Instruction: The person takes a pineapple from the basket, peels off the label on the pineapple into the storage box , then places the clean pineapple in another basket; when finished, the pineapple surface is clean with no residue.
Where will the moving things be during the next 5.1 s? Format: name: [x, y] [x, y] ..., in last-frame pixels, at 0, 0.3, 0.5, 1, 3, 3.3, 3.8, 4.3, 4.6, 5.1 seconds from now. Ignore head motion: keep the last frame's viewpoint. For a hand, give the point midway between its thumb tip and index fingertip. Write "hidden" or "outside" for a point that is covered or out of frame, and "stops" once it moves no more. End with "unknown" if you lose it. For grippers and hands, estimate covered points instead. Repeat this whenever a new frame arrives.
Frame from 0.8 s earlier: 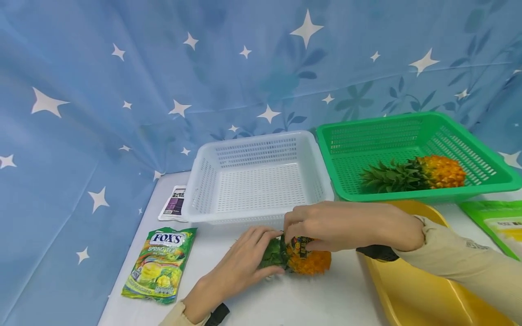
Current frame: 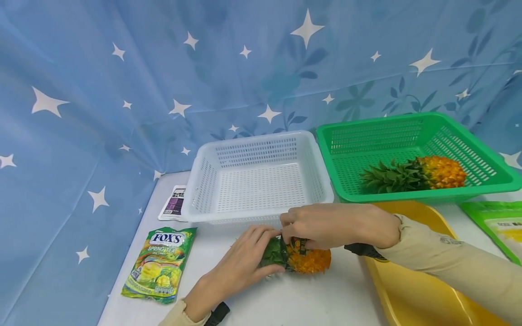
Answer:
black and gold fruit label sticker: [299, 245] [299, 246] [300, 248] [308, 251] [421, 272] stops
right hand: [301, 249] [298, 248] [297, 248] [311, 250] [415, 259] [421, 267] [408, 272] [325, 248] [309, 249] [305, 254]

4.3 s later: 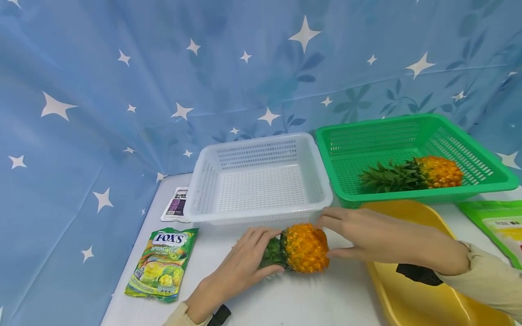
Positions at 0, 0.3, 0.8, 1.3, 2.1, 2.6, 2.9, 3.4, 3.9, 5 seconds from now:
small pineapple: [294, 250] [294, 250] [293, 253] [292, 254] [293, 255] [322, 238] [364, 199] [397, 143] [399, 131] [402, 141]
left hand: [287, 251] [287, 252] [287, 253] [287, 255] [286, 256] [272, 245] [279, 238] [335, 239] [363, 210] [360, 184]
right hand: [324, 246] [308, 247] [305, 253] [302, 256] [304, 258] [340, 241] [382, 204] [416, 147] [419, 137] [419, 143]

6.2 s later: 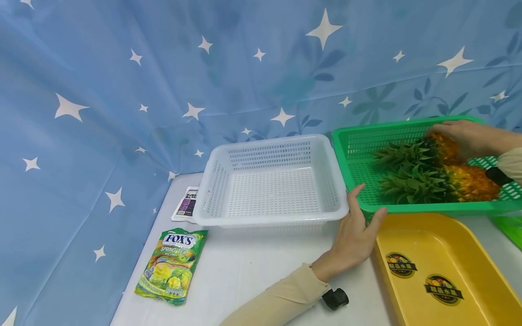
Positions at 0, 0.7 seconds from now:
right hand: [451, 147] [439, 141]

